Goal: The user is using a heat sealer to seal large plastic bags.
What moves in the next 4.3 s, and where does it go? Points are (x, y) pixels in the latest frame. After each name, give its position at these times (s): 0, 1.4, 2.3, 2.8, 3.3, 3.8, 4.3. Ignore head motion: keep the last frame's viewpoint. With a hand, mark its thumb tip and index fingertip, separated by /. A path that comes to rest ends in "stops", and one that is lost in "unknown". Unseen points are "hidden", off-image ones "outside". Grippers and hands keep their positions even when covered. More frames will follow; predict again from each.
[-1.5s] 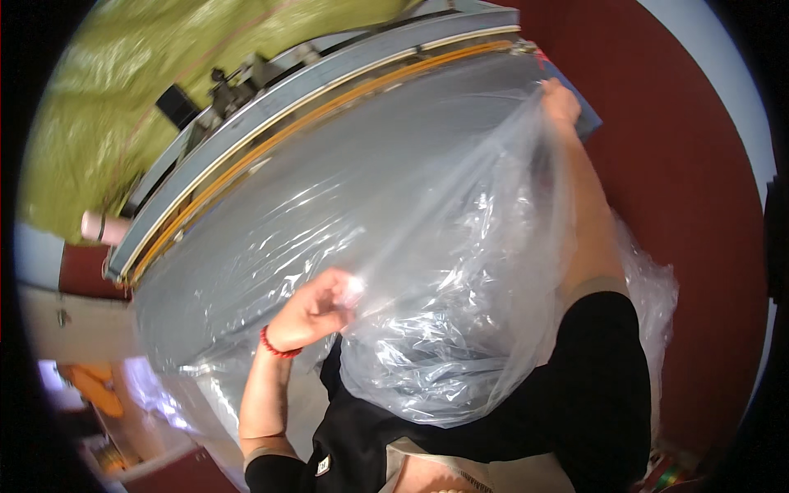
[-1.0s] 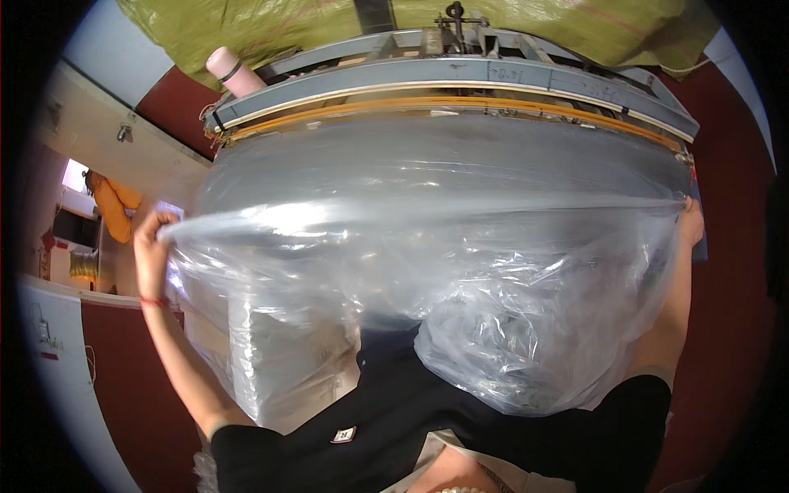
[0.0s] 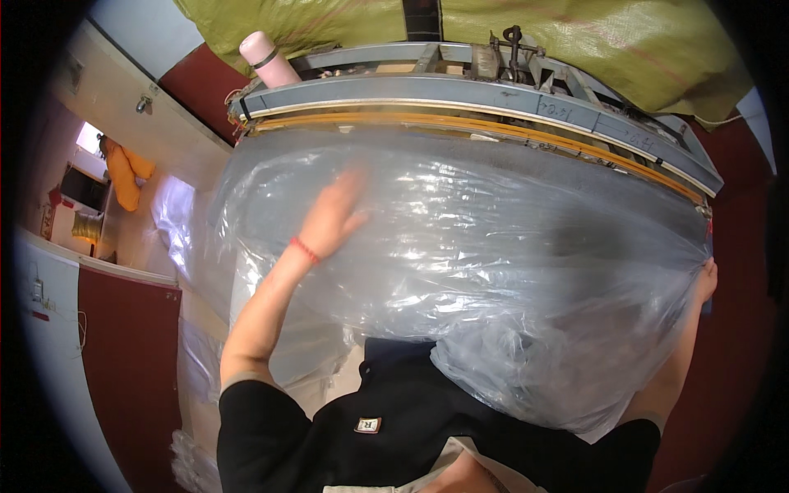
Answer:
large clear plastic bag: (469, 259) (489, 238) (454, 235) (505, 277) (502, 279) (493, 277) (511, 272)
left hand: (367, 212)/(364, 177) (302, 115)/(303, 121) (252, 159)/(247, 156) (372, 277)/(372, 226) (321, 261)/(308, 209) (318, 216)/(320, 215) (351, 210)/(351, 184)
right hand: (713, 257)/(707, 262) (689, 189)/(688, 196) (538, 134)/(543, 127) (677, 241)/(678, 247) (694, 257)/(696, 265) stops

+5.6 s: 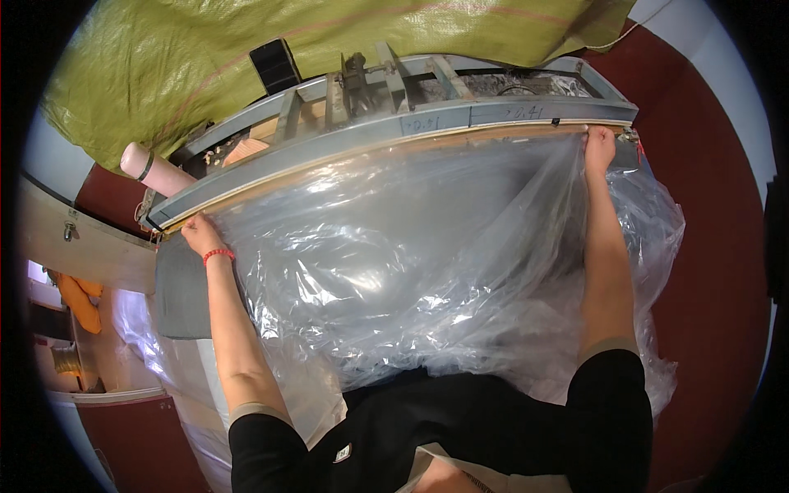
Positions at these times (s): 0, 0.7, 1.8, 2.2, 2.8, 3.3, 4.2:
large clear plastic bag: (425, 265) (446, 265) (528, 311) (539, 326) stops
small white wiping pad: hidden hidden hidden hidden hidden (492, 75) (580, 132)
left hand: (199, 210)/(200, 214) (192, 315)/(192, 315) (414, 327)/(430, 307) (375, 203)/(384, 195) (369, 203)/(378, 195) (371, 204)/(382, 196) (355, 196)/(366, 189)
right hand: (592, 127)/(594, 130) (660, 267)/(666, 266) (662, 385)/(663, 385) (684, 325)/(685, 324) (503, 109)/(506, 104) (490, 86)/(494, 82) (585, 135)/(585, 131)

